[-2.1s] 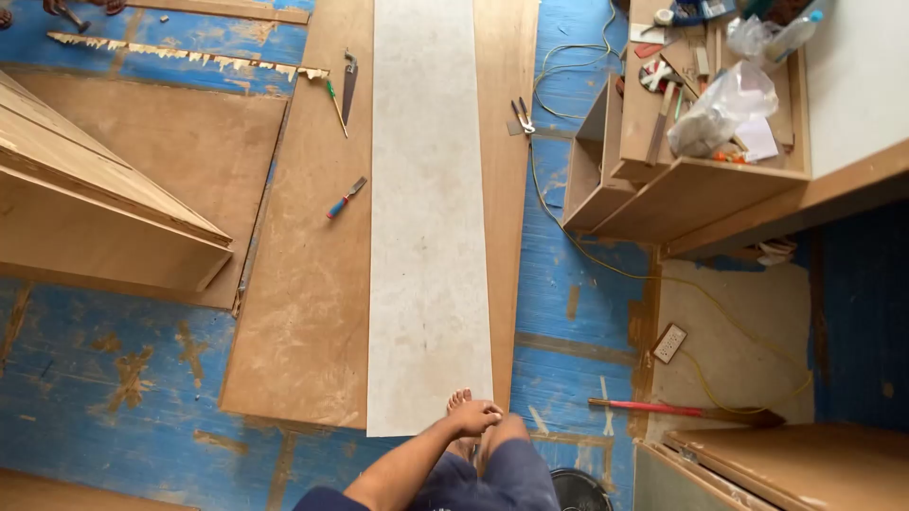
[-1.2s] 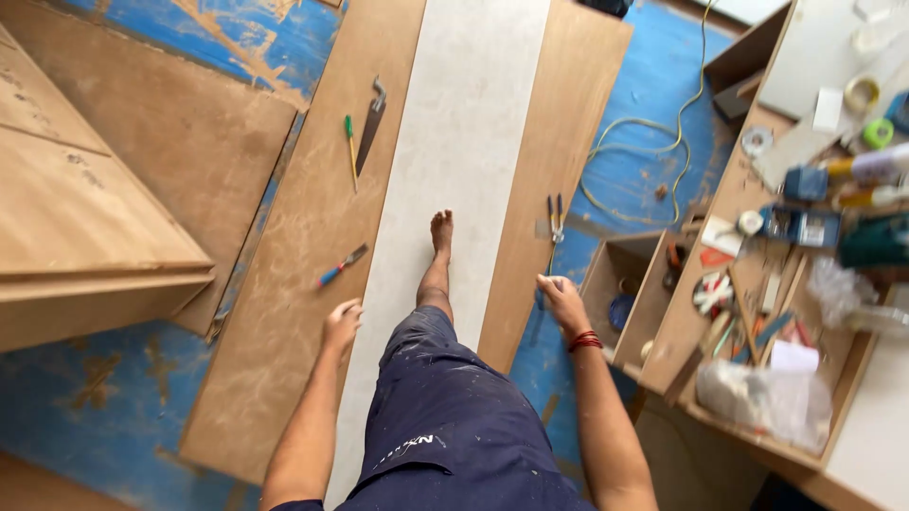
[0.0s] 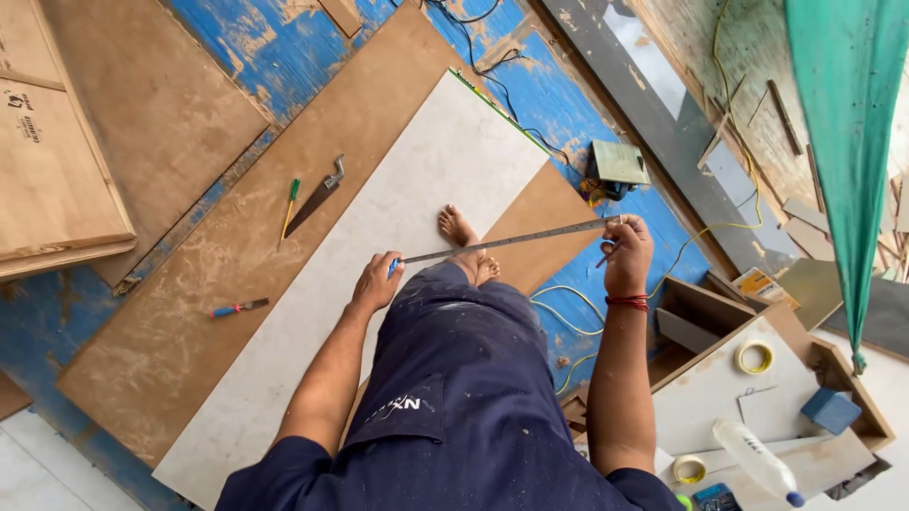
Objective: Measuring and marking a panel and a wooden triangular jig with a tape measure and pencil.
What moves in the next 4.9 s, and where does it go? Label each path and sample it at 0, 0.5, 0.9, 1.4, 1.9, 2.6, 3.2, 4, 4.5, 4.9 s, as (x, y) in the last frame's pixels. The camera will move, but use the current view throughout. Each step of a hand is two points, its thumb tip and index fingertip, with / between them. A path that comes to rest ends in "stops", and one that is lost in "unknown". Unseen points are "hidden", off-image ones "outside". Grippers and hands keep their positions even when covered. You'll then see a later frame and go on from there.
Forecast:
blue tape measure: (392, 265) (405, 249) (475, 304) (433, 210) (396, 174) (396, 180) (397, 177) (416, 261) (408, 292) (414, 297)
light purple pencil: (608, 255) (586, 177) (537, 153) (500, 135) (487, 137) (487, 139) (487, 138) (473, 213) (511, 191) (530, 174)
left hand: (403, 264)/(399, 256) (410, 240)/(407, 244) (474, 292)/(470, 298) (436, 204)/(434, 206) (398, 170)/(398, 170) (402, 173)/(396, 172) (399, 169)/(395, 167) (421, 259)/(417, 261) (410, 292)/(406, 293) (416, 296)/(414, 297)
right hand: (611, 225)/(614, 223) (589, 190)/(576, 185) (579, 154)/(576, 159) (501, 136)/(501, 136) (487, 138)/(486, 132) (487, 142)/(486, 136) (487, 140)/(486, 135) (465, 204)/(462, 209) (505, 178)/(502, 184) (521, 172)/(524, 178)

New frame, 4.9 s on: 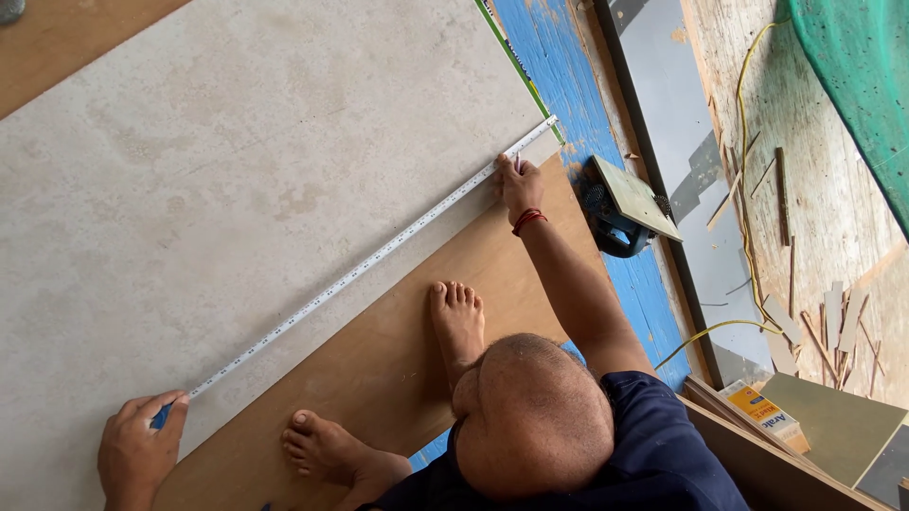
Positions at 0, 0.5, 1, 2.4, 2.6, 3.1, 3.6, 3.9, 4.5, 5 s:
blue tape measure: (162, 414) (140, 439) (135, 450) (160, 451) (152, 454) (157, 454) (156, 454) (156, 454) (148, 448) (116, 410)
light purple pencil: (517, 163) (513, 172) (385, 231) (350, 293) (359, 316) (338, 320) (338, 318) (339, 317) (408, 256) (367, 159)
left hand: (185, 399)/(180, 399) (167, 419)/(160, 420) (166, 426)/(158, 425) (170, 440)/(166, 437) (167, 437)/(160, 436) (169, 436)/(163, 438) (170, 435)/(162, 437) (172, 435)/(161, 435) (176, 438)/(162, 448) (140, 385)/(126, 391)
right hand: (501, 152)/(502, 168) (498, 157)/(502, 170) (387, 242)/(379, 240) (334, 308)/(322, 306) (324, 326)/(320, 325) (316, 326)/(320, 319) (316, 326)/(319, 321) (316, 324)/(320, 319) (389, 243)/(380, 235) (347, 152)/(346, 155)

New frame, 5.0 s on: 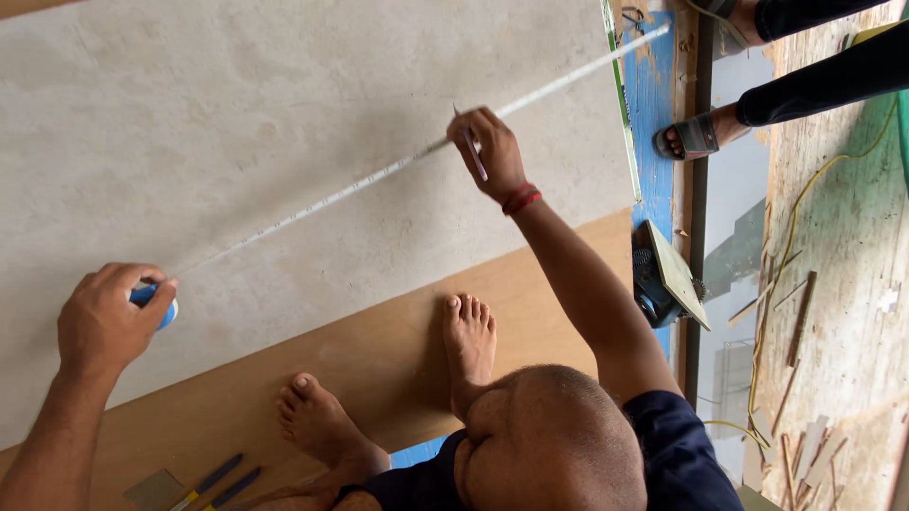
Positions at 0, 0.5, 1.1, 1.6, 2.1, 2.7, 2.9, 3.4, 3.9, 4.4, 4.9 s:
blue tape measure: (153, 302) (118, 228) (18, 161) outside outside outside outside outside outside outside (131, 204)
light purple pencil: (472, 145) (418, 48) (420, 71) (416, 69) (277, 44) (265, 19) (267, 14) (290, 23) (346, 130) (348, 139) (402, 215)
left hand: (172, 286)/(156, 287) (132, 212)/(117, 220) (40, 143)/(22, 137) (9, 77)/outside outside/(4, 63) outside outside outside outside outside (151, 202)/(151, 202)
right hand: (455, 131)/(454, 133) (397, 39)/(404, 33) (409, 62)/(405, 41) (399, 58)/(398, 46) (249, 30)/(249, 29) (236, 8)/(237, 11) (238, 6)/(239, 11) (251, 10)/(248, 15) (329, 120)/(319, 115) (329, 133)/(322, 125) (386, 212)/(373, 201)

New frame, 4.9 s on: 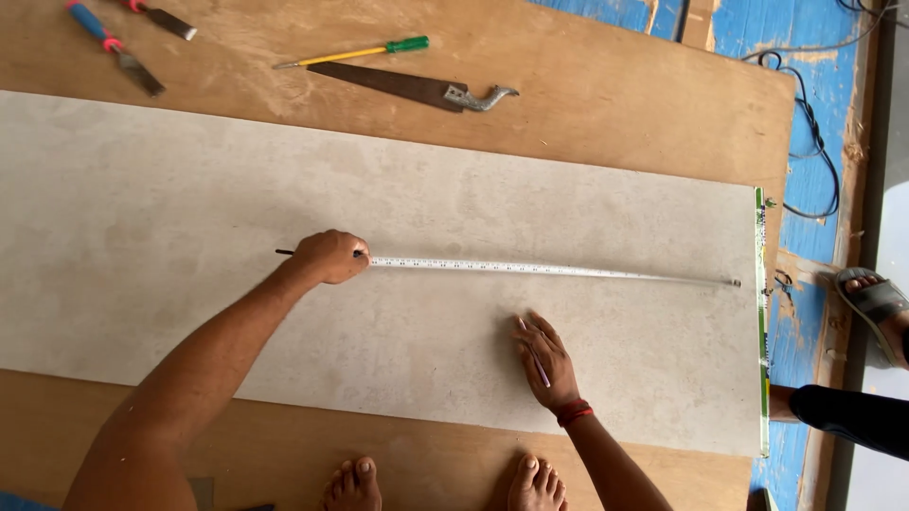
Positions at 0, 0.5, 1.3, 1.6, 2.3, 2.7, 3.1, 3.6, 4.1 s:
blue tape measure: (352, 257) (320, 319) (405, 233) (410, 225) (409, 207) (307, 186) (233, 185) (179, 146) (129, 110)
light purple pencil: (534, 353) (533, 365) (534, 364) (535, 365) (538, 365) (538, 367) (518, 359) (358, 201) (353, 194)
left hand: (365, 262)/(362, 261) (344, 313)/(343, 319) (423, 235)/(414, 237) (424, 230)/(417, 228) (419, 209)/(412, 208) (328, 190)/(325, 190) (255, 184)/(252, 181) (210, 145)/(203, 139) (157, 108)/(148, 101)
right hand: (522, 345)/(514, 331) (522, 363)/(516, 346) (526, 359)/(521, 342) (528, 360)/(523, 344) (529, 360)/(524, 344) (531, 358)/(524, 344) (501, 348)/(489, 337) (345, 194)/(345, 182) (348, 188)/(346, 177)

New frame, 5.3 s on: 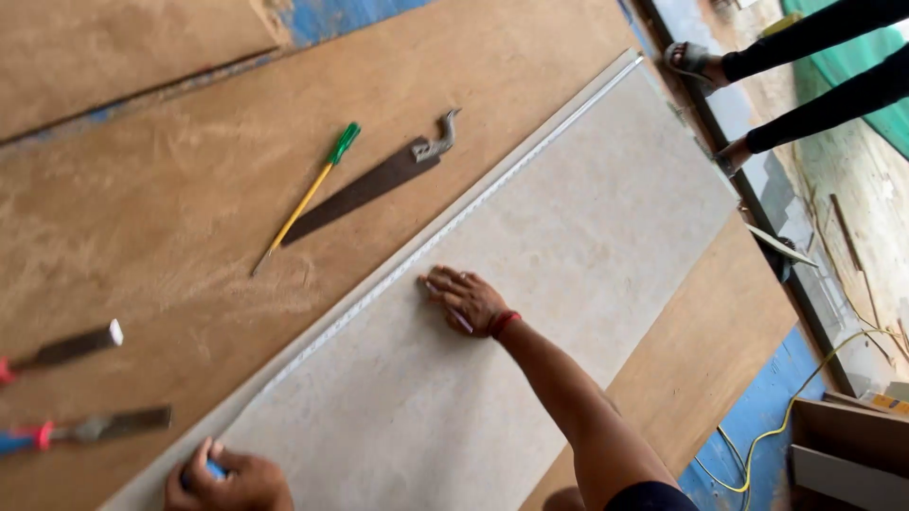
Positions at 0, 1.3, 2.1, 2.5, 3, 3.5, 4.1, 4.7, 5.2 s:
blue tape measure: (213, 470) outside outside outside outside outside outside outside outside
light purple pencil: (452, 312) (289, 448) (280, 422) (281, 422) (301, 469) outside outside outside outside
left hand: (217, 450)/(218, 444) outside outside outside outside outside outside outside outside
right hand: (449, 311)/(432, 291) (259, 445)/(254, 440) (247, 429)/(254, 425) (248, 429)/(255, 426) (266, 465)/(269, 461) outside outside outside outside

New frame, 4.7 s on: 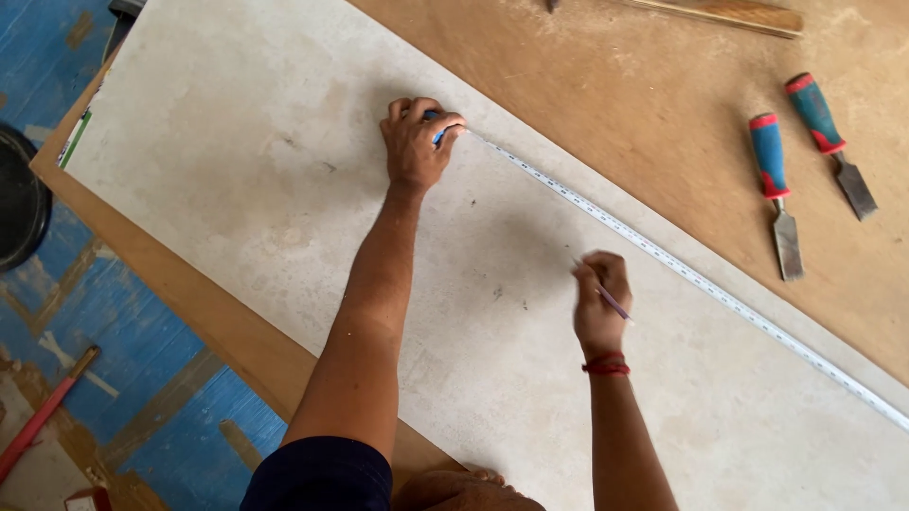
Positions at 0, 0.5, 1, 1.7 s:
light purple pencil: (605, 294) (508, 185) (499, 163) (496, 164)
right hand: (587, 267)/(585, 262) (489, 165)/(497, 165) (485, 144)/(490, 145) (480, 148)/(487, 151)

